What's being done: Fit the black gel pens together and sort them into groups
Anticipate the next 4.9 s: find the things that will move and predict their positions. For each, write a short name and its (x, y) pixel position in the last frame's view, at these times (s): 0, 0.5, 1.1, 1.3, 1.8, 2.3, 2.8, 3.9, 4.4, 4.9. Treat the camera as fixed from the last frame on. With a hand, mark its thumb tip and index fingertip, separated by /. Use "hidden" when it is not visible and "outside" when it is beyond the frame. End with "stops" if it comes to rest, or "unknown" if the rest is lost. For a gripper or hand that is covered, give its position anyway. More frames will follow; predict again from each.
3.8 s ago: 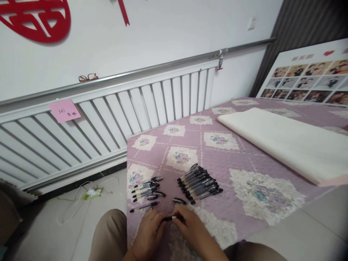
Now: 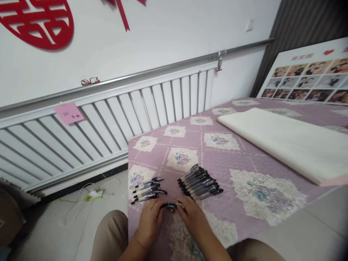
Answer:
black gel pen: (162, 207) (162, 210) (150, 205) (149, 200) (149, 202) stops
black gel pen: (208, 196) (208, 196) (208, 196) (208, 196) (207, 197) (197, 204) (178, 214) (166, 216) stops
clear pen cap with black clip: (172, 206) (175, 207) (161, 201) (161, 196) (160, 200) stops
clear pen cap with black clip: (218, 192) (218, 192) (218, 192) (218, 192) (218, 192) (209, 206) (190, 215) (199, 206) (181, 206) (182, 205)
left hand: (161, 208)/(165, 204) (174, 210)/(175, 202) (159, 202)/(162, 198) (159, 199)/(161, 194) (161, 203)/(160, 194) (167, 218)/(169, 211) (167, 219)/(173, 211) (167, 218)/(171, 215) (166, 216)/(169, 213) (165, 217)/(170, 214)
right hand: (179, 206)/(175, 203) (183, 204)/(181, 204) (184, 205)/(180, 204) (185, 205)/(181, 204) (219, 196)/(216, 186) (213, 209)/(209, 202) (189, 216)/(187, 217) (194, 206)/(190, 203) (181, 205)/(181, 209) (176, 210)/(178, 221)

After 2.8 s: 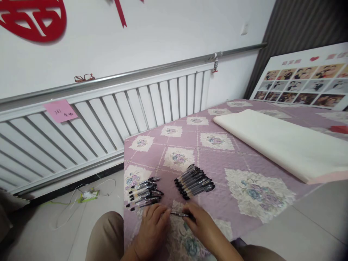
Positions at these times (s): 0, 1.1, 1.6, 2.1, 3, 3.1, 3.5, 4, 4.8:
black gel pen: (175, 214) (163, 217) (162, 216) (161, 217) (161, 217) (161, 217) (161, 217) (163, 216) (160, 219)
clear pen cap with black clip: (186, 215) (196, 206) (178, 206) stops
right hand: (186, 216)/(184, 217) (191, 206)/(187, 203) (178, 205)/(178, 209) (172, 210)/(175, 221) (174, 215)/(173, 214) (174, 213)/(174, 219) (174, 213)/(175, 219) (181, 212)/(178, 211) (173, 219)/(169, 218)

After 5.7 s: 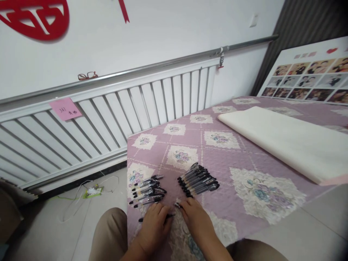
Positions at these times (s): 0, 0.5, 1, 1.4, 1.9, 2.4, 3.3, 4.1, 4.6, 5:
black gel pen: (156, 217) (157, 216) (157, 213) (146, 210) (146, 202) hidden hidden hidden hidden hidden
black gel pen: (204, 189) (204, 189) (204, 189) (204, 189) (204, 189) (204, 192) (206, 193) (179, 210) (169, 211) (168, 212)
clear pen cap with black clip: (178, 206) (169, 211) hidden hidden hidden hidden hidden hidden hidden hidden
clear pen cap with black clip: hidden hidden hidden hidden hidden (212, 187) (215, 188) (187, 208) (176, 207) (175, 208)
left hand: (168, 217)/(170, 210) (165, 216)/(170, 203) (171, 213)/(177, 211) (161, 207)/(166, 207) (162, 199)/(165, 200) (161, 206)/(164, 206) (158, 204)/(163, 203) (168, 216)/(170, 205) (166, 212)/(169, 210) (167, 212)/(170, 212)
right hand: (181, 207)/(178, 206) (173, 207)/(168, 206) (179, 203)/(174, 202) (179, 201)/(176, 201) (179, 199)/(177, 199) (211, 188)/(216, 183) (210, 186)/(219, 179) (191, 199)/(194, 194) (174, 203)/(175, 201) (172, 204)/(172, 208)

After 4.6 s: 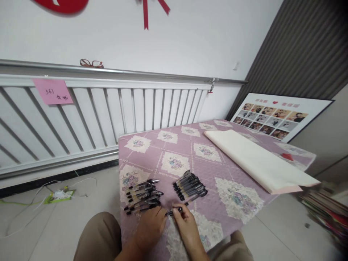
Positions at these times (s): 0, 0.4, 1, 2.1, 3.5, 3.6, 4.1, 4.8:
black gel pen: (166, 215) (165, 216) (158, 214) stops
clear pen cap with black clip: (176, 211) (176, 212) (176, 206) (165, 201) stops
right hand: (175, 207)/(174, 205) (173, 208)/(172, 212) (173, 207)/(173, 200) (171, 210)/(175, 222) (171, 212)/(169, 208) (171, 210)/(171, 211) (171, 211)/(170, 212) (170, 210)/(171, 215)

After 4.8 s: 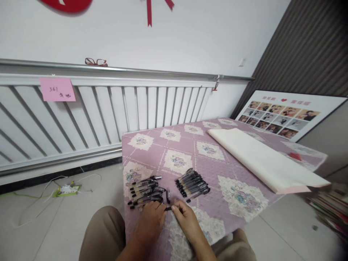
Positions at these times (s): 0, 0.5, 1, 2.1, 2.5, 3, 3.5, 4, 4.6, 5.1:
black gel pen: (161, 211) (160, 210) (150, 209) (145, 207) hidden hidden hidden hidden hidden hidden
black gel pen: (198, 194) (198, 194) (198, 194) (198, 194) (198, 194) (201, 202) (182, 214) (172, 215) (163, 212) (161, 214)
clear pen cap with black clip: hidden hidden hidden (206, 191) (206, 191) (210, 200) (193, 212) (182, 212) (173, 209) (173, 209)
left hand: (164, 211)/(167, 209) (162, 209)/(166, 208) (154, 208)/(158, 205) (152, 208)/(155, 206) (152, 209)/(157, 206) (152, 209)/(158, 206) (155, 210)/(160, 207) (162, 219)/(163, 216) (157, 215)/(164, 208) (160, 215)/(162, 212)
right hand: (173, 205)/(174, 211) (178, 202)/(178, 202) (171, 207)/(169, 206) (171, 210)/(167, 206) (179, 205)/(177, 204) (190, 205)/(189, 198) (170, 218)/(168, 213) (187, 215)/(187, 203) (172, 206)/(171, 207) (167, 206)/(166, 210)

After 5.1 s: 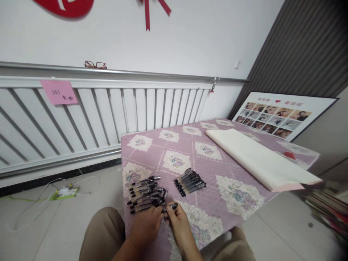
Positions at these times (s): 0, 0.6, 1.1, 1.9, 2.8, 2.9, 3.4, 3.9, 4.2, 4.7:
clear pen cap with black clip: (172, 208) (174, 201) (167, 204) stops
right hand: (167, 205)/(166, 209) (173, 201)/(174, 195) (172, 203)/(171, 215) (167, 206)/(170, 216) (167, 206)/(170, 215) (167, 206)/(169, 215) (168, 204)/(171, 214) stops

